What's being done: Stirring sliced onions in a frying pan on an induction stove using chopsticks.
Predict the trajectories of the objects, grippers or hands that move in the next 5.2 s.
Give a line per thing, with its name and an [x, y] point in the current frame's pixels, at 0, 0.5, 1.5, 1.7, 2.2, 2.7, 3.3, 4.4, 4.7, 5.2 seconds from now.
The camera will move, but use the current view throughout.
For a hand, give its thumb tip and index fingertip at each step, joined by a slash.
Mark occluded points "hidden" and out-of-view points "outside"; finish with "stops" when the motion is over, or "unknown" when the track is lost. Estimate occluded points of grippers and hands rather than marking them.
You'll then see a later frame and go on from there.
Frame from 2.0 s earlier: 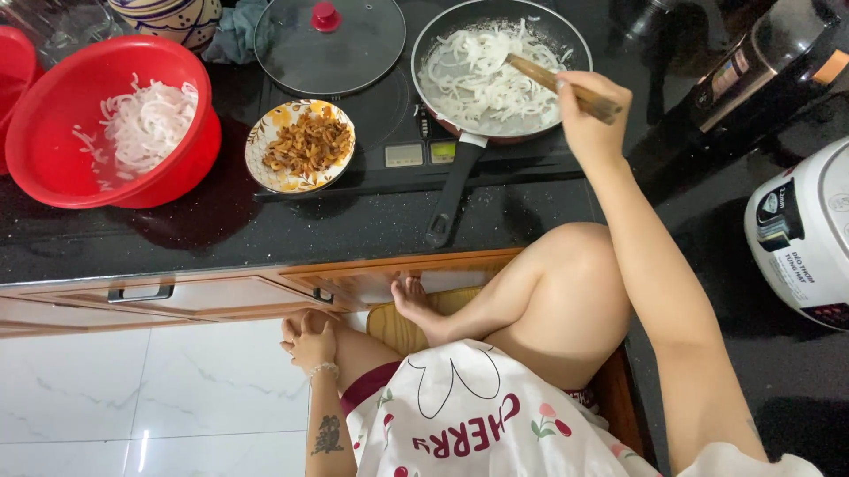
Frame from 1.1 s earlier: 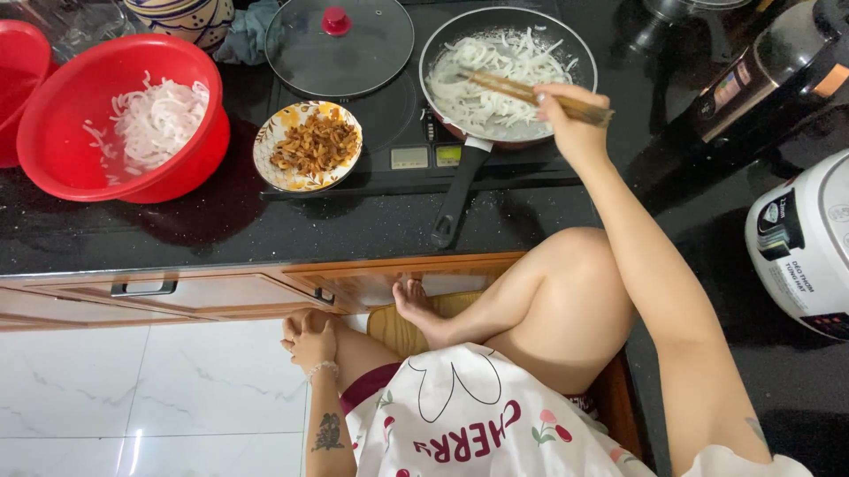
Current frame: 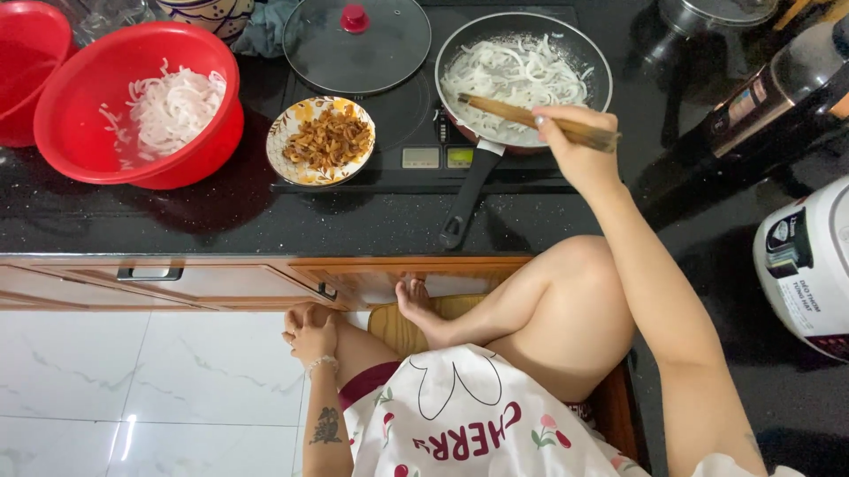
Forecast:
wooden chopsticks: [539, 119] [601, 105] [618, 98] [587, 112] [580, 111] [596, 105] [529, 85] [571, 92] [637, 94] [566, 100]
right hand: [541, 118]/[534, 112] [600, 95]/[590, 94] [620, 88]/[608, 89] [586, 102]/[576, 101] [583, 102]/[574, 98] [597, 96]/[585, 103] [533, 85]/[525, 80] [579, 91]/[570, 86] [639, 85]/[628, 82] [571, 97]/[561, 94]

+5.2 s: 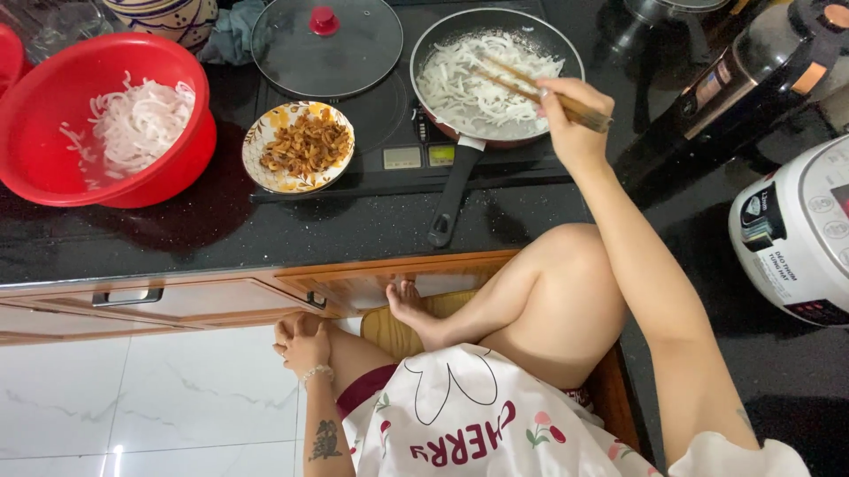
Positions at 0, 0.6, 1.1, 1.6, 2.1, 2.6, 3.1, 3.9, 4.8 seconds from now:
wooden chopsticks: [543, 93] [515, 110] [593, 87] [520, 120] [577, 90] [543, 99] [550, 85] [545, 107] [543, 99]
right hand: [547, 89]/[537, 87] [523, 106]/[516, 100] [596, 80]/[583, 80] [526, 115]/[515, 112] [581, 79]/[571, 78] [549, 93]/[540, 90] [559, 80]/[551, 75] [551, 96]/[540, 95] [549, 96]/[539, 91]

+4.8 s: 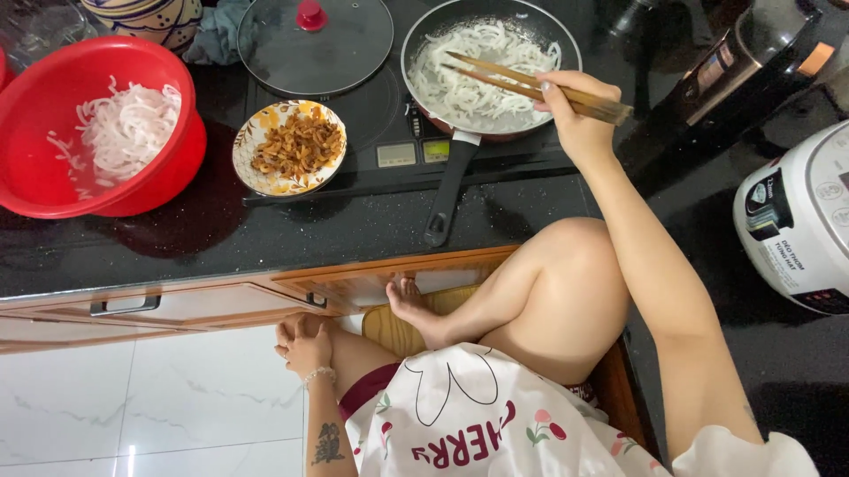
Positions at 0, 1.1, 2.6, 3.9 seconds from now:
wooden chopsticks: [537, 89] [529, 97] [607, 89] [586, 81]
right hand: [543, 86]/[532, 81] [536, 92]/[526, 90] [609, 73]/[596, 75] [586, 67]/[576, 69]

